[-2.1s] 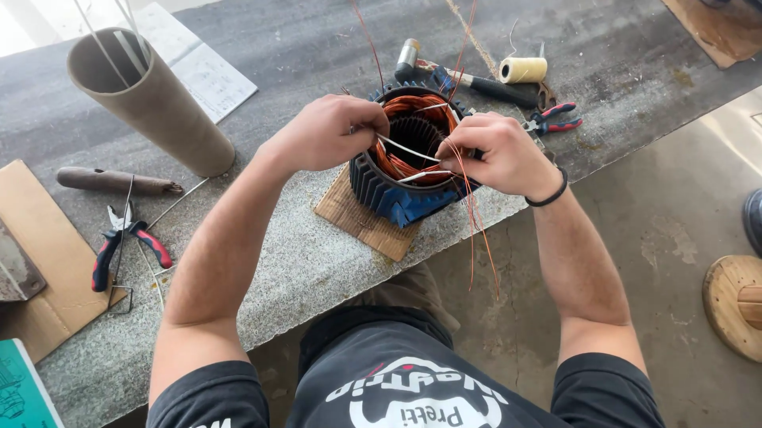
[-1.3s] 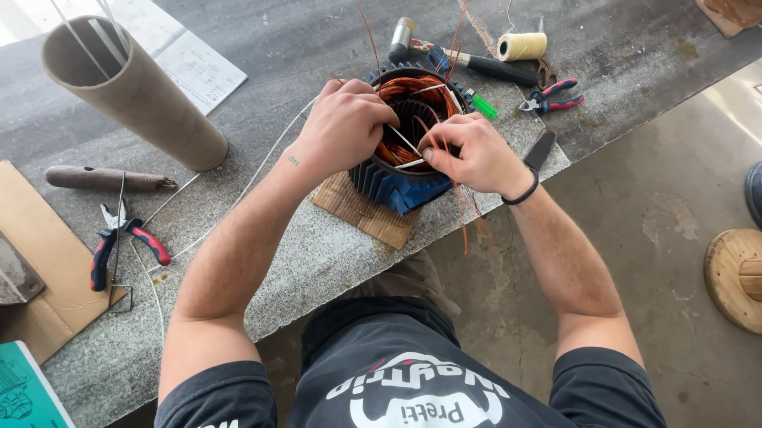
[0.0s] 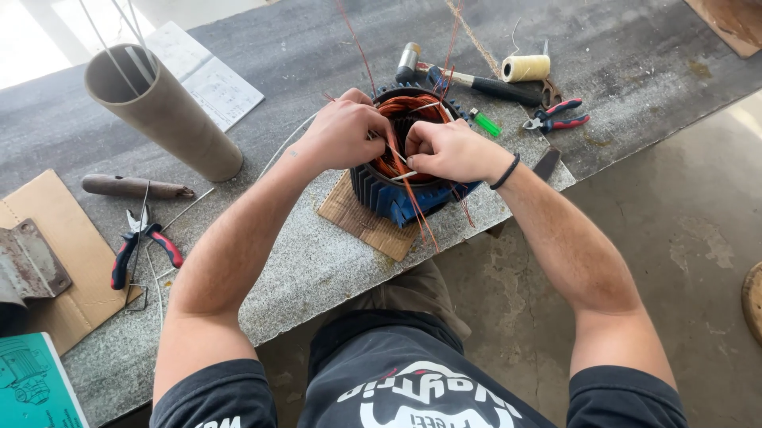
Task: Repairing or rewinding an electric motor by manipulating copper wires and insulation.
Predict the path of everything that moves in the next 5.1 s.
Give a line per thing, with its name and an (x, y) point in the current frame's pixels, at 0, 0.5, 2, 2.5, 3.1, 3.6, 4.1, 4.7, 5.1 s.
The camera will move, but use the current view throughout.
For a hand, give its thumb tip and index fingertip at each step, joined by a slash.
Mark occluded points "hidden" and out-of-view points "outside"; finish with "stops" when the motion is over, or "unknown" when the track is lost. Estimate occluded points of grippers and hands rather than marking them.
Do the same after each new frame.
long white insulation sleeve: (281, 147) (277, 152) (290, 152) (294, 153) (292, 157) (286, 165) (305, 151) (320, 139) (312, 148)
left hand: (375, 145)/(388, 141) (380, 142)/(393, 140) (383, 149)/(389, 153) (381, 147)/(387, 153) (380, 147)/(386, 153) (380, 148)/(389, 153) (381, 148)/(386, 149) (390, 170)/(392, 167) (393, 175)/(394, 173)
right hand: (413, 163)/(414, 151) (413, 164)/(411, 156) (420, 188)/(412, 161) (421, 191)/(412, 162) (421, 193)/(411, 164) (421, 194)/(411, 161) (416, 186)/(410, 159) (421, 191)/(410, 147) (424, 205)/(417, 159)

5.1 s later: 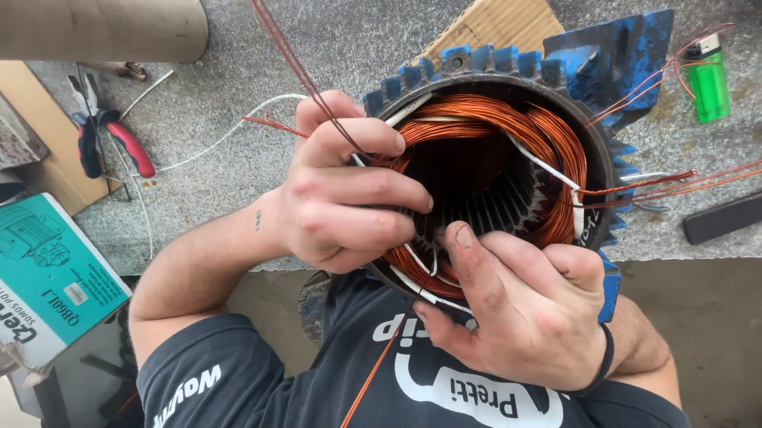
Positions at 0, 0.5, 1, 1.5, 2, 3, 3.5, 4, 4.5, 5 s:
long white insulation sleeve: (224, 138) (225, 140) (221, 142) (222, 149) (220, 144) (193, 188) (399, 183) (412, 184) (419, 181) (132, 252)
left hand: (393, 230)/(396, 228) (392, 219)/(398, 220) (395, 219)/(412, 216) (386, 208)/(423, 194) (395, 219)/(424, 209) (384, 252)/(378, 242) (326, 264)/(346, 251) (335, 226)/(371, 237) (331, 230)/(365, 236) (259, 303)/(263, 303)
right hand: (427, 299)/(457, 223) (426, 302)/(440, 231) (426, 306)/(429, 250) (431, 321)/(425, 266) (434, 322)/(432, 263) (393, 353)/(384, 307) (383, 337)/(386, 290) (373, 343)/(377, 296) (383, 347)/(387, 301) (398, 400)/(415, 341)

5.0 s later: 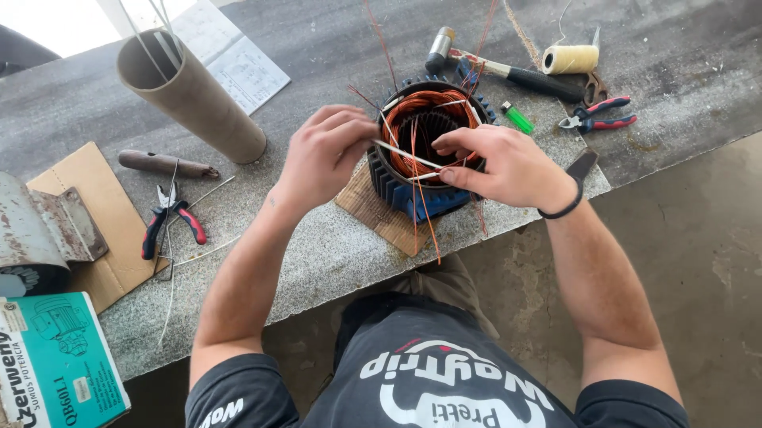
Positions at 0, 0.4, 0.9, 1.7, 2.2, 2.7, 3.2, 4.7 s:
long white insulation sleeve: (226, 245) (255, 193) (237, 234) (230, 224) stops
left hand: (369, 140)/(374, 130) (322, 239)/(320, 228) (349, 246)/(345, 229) (422, 198)/(420, 163) (416, 205)/(428, 165) (403, 205)/(420, 171) (404, 185)/(410, 158) (406, 188)/(391, 137)
right hand: (444, 178)/(439, 146) (424, 186)/(420, 141) (419, 199)/(412, 155) (433, 203)/(421, 149) (431, 185)/(420, 149) (426, 185)/(420, 160) (419, 177)/(417, 161) (415, 172)/(403, 145)

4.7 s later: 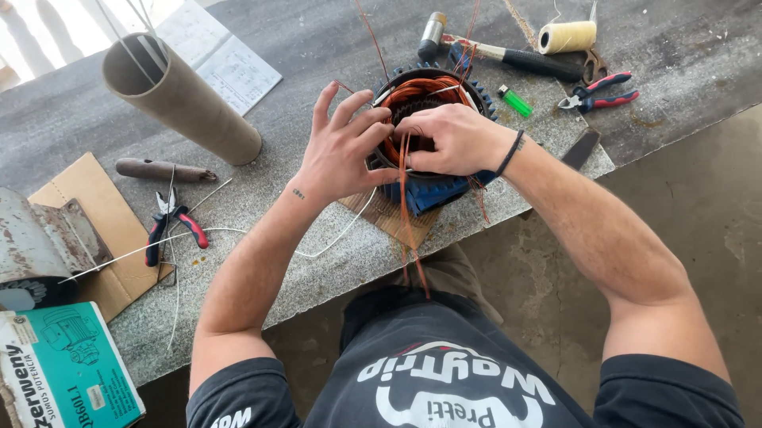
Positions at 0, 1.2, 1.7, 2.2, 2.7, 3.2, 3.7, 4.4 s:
long white insulation sleeve: (229, 229) (229, 229) (229, 229) (229, 229) (229, 229) (229, 229) (224, 220) (259, 233)
left hand: (404, 179)/(385, 128) (399, 169)/(377, 119) (396, 167)/(387, 131) (402, 174)/(390, 144) (408, 180)/(399, 150) (398, 172)/(384, 139) (350, 217)/(344, 202) (378, 276)/(380, 267)
right hand: (412, 162)/(398, 136) (400, 142)/(397, 130) (399, 139)/(398, 130) (400, 148)/(398, 141) (420, 151)/(411, 145) (411, 145)/(402, 138) (470, 225)/(467, 221) (404, 272)/(408, 265)

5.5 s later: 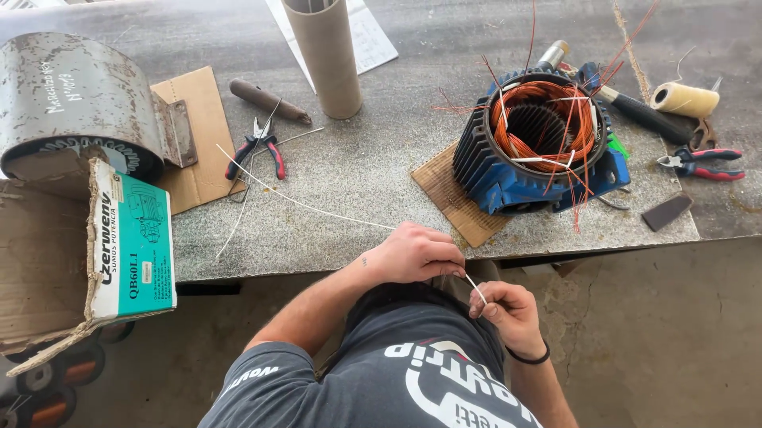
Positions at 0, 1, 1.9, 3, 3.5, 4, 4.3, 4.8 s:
long white insulation sleeve: (345, 219) (339, 217) (338, 198) (334, 146) (384, 107) (423, 77) (429, 97) (418, 22)
left hand: (459, 277)/(457, 265) (455, 273)/(453, 260) (445, 268)/(443, 258) (465, 215)/(465, 196) unknown
right hand: (486, 310)/(476, 306) (464, 308)/(461, 308) (465, 303)/(461, 305) (492, 274)/(499, 263) unknown

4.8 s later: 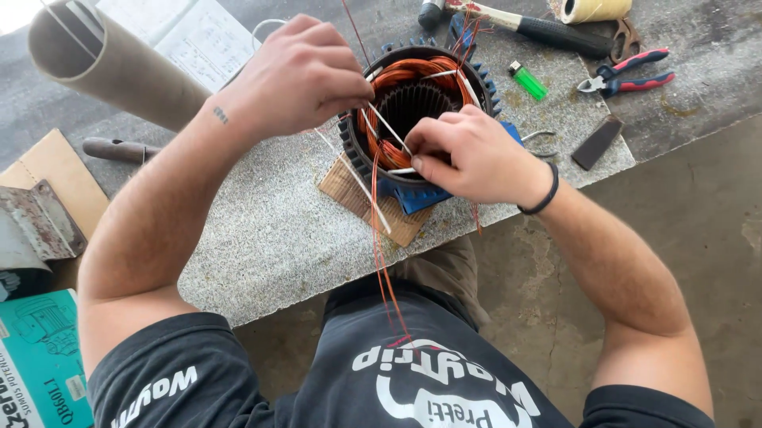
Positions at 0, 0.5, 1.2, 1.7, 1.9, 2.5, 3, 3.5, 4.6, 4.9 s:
long white insulation sleeve: (260, 29) (284, 37) (267, 47) (250, 79) (249, 88) (245, 93) stops
left hand: (366, 108)/(359, 98) (360, 129)/(386, 124) (368, 151)/(356, 142) (370, 154)/(364, 144) stops
right hand: (416, 164)/(415, 151) (414, 165)/(407, 157) (405, 180)/(405, 164) (411, 185)/(404, 171) stops

